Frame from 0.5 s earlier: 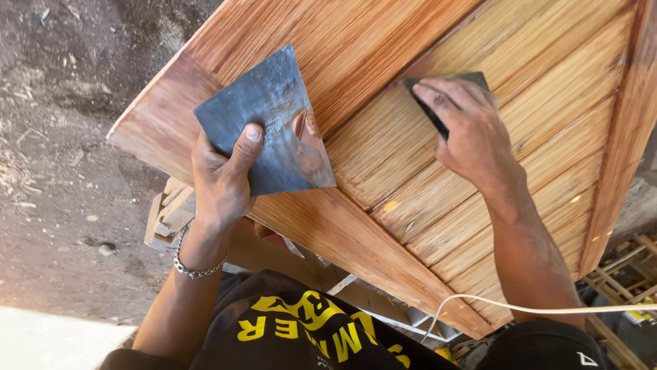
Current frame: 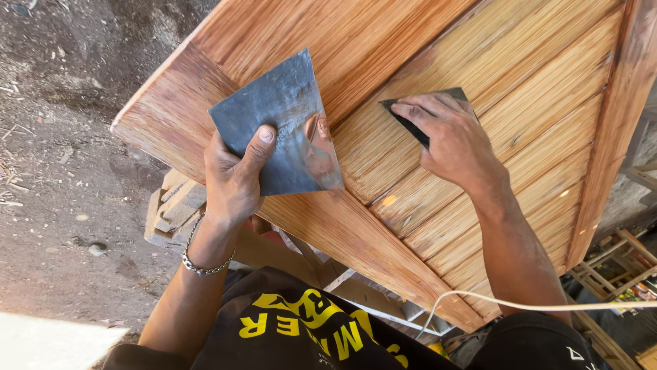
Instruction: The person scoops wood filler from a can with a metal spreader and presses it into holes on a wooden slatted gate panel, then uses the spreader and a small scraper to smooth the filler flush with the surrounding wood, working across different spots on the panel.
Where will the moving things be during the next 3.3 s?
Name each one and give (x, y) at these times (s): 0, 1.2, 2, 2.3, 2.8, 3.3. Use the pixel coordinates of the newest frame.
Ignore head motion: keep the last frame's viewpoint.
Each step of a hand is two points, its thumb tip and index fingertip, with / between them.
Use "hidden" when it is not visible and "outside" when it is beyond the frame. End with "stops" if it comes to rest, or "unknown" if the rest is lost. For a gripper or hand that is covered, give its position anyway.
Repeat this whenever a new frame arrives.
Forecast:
large metal spreader plate: (279, 127) (337, 157) (293, 156) (282, 157) (221, 141) (210, 148)
small dark scraper: (433, 115) (394, 205) (456, 120) (443, 126) (491, 125) (483, 84)
left hand: (265, 131)/(264, 115) (318, 152)/(324, 138) (270, 152)/(281, 134) (256, 153)/(269, 134) (191, 142)/(204, 122) (185, 152)/(200, 126)
right hand: (422, 131)/(399, 103) (402, 211)/(389, 198) (468, 99)/(474, 89) (456, 109)/(481, 88) (472, 163)/(461, 117) (466, 127)/(430, 83)

